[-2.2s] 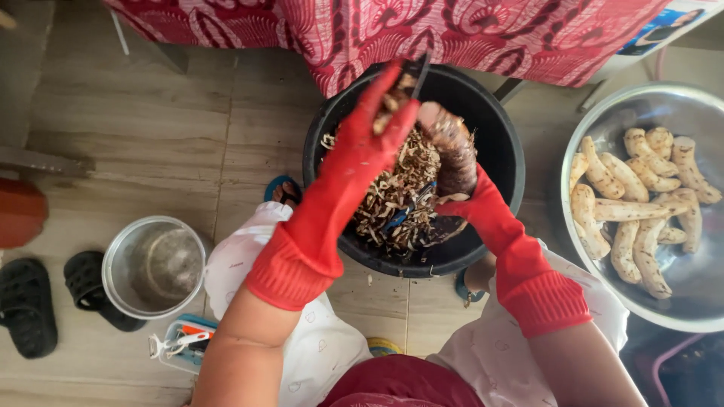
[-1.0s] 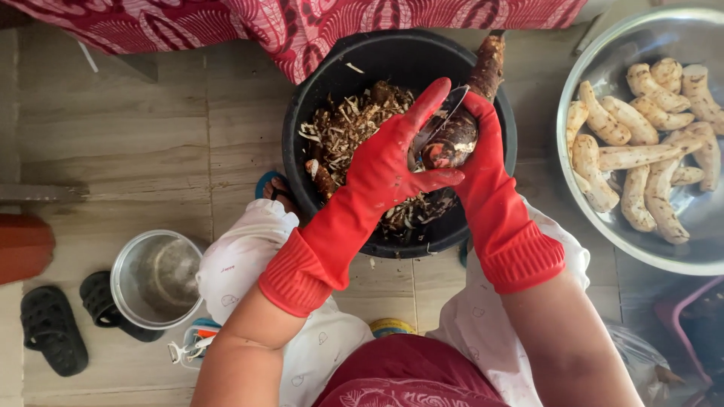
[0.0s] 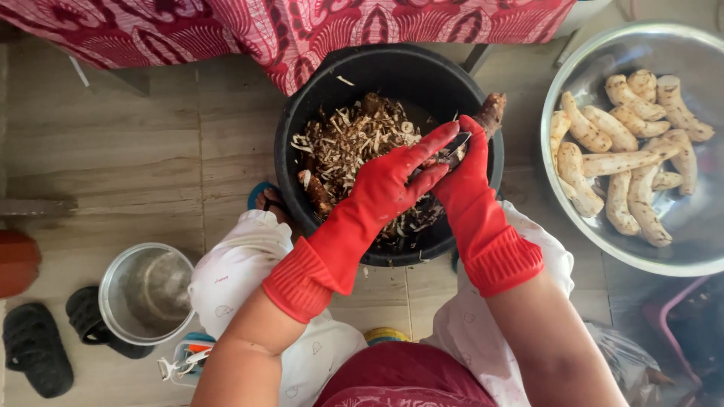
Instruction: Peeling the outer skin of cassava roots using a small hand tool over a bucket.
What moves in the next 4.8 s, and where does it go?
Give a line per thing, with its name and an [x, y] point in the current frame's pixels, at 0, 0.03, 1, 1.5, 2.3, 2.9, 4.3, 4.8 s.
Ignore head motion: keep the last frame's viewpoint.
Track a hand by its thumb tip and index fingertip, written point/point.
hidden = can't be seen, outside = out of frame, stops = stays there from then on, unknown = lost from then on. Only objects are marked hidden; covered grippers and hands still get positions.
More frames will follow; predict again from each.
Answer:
long brown cassava root: [473, 136] [472, 135] [497, 79] [495, 83] [447, 157] [437, 182] [431, 224] [433, 215]
yellow-handled knife: [446, 149] [445, 148] [339, 211] stops
blue vegetable peeler: hidden hidden [397, 191] [384, 209] [380, 137] [430, 185] [416, 193] [409, 193]
left hand: [451, 169]/[461, 128] [449, 167]/[457, 125] [398, 213]/[379, 210] [386, 220]/[373, 209] [386, 184]/[374, 165] [410, 219]/[411, 191] [406, 223]/[398, 213] [407, 219]/[397, 216]
right hand: [459, 118]/[447, 122] [459, 118]/[447, 122] [432, 139]/[457, 113] [410, 159]/[436, 119] [409, 197]/[424, 167] [420, 224]/[436, 184] [418, 244]/[431, 209] [427, 233]/[434, 208]

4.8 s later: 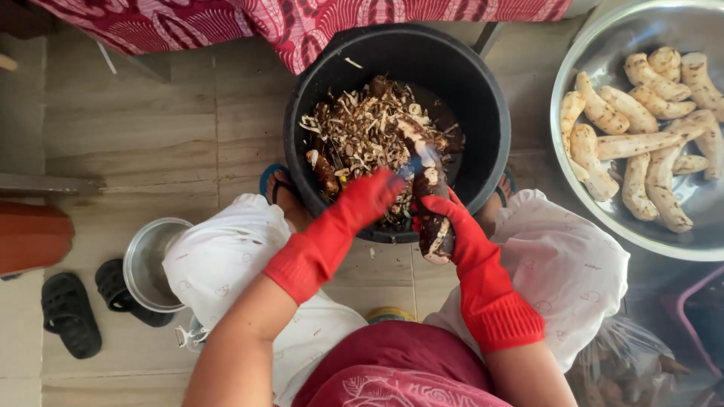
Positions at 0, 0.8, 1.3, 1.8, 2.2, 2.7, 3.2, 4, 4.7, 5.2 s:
blue vegetable peeler: [408, 168] [372, 125] [367, 121] [377, 115] [394, 132] [369, 121] [361, 107] [373, 120] [363, 117] [414, 150]
left hand: [402, 190]/[394, 189] [372, 139]/[361, 136] [369, 139]/[360, 144] [374, 137]/[367, 135] [389, 155]/[383, 145] [371, 144]/[367, 150] [360, 124]/[352, 137] [368, 137]/[364, 145] [359, 131]/[351, 136] [401, 167]/[391, 164]
right hand: [422, 203]/[431, 182] [435, 209]/[431, 217] [448, 199]/[431, 202] [447, 201]/[427, 206] [443, 203]/[425, 210] [428, 204]/[435, 187] [405, 213]/[431, 174] [394, 215]/[423, 175] [397, 218]/[427, 172] [402, 209]/[437, 170]

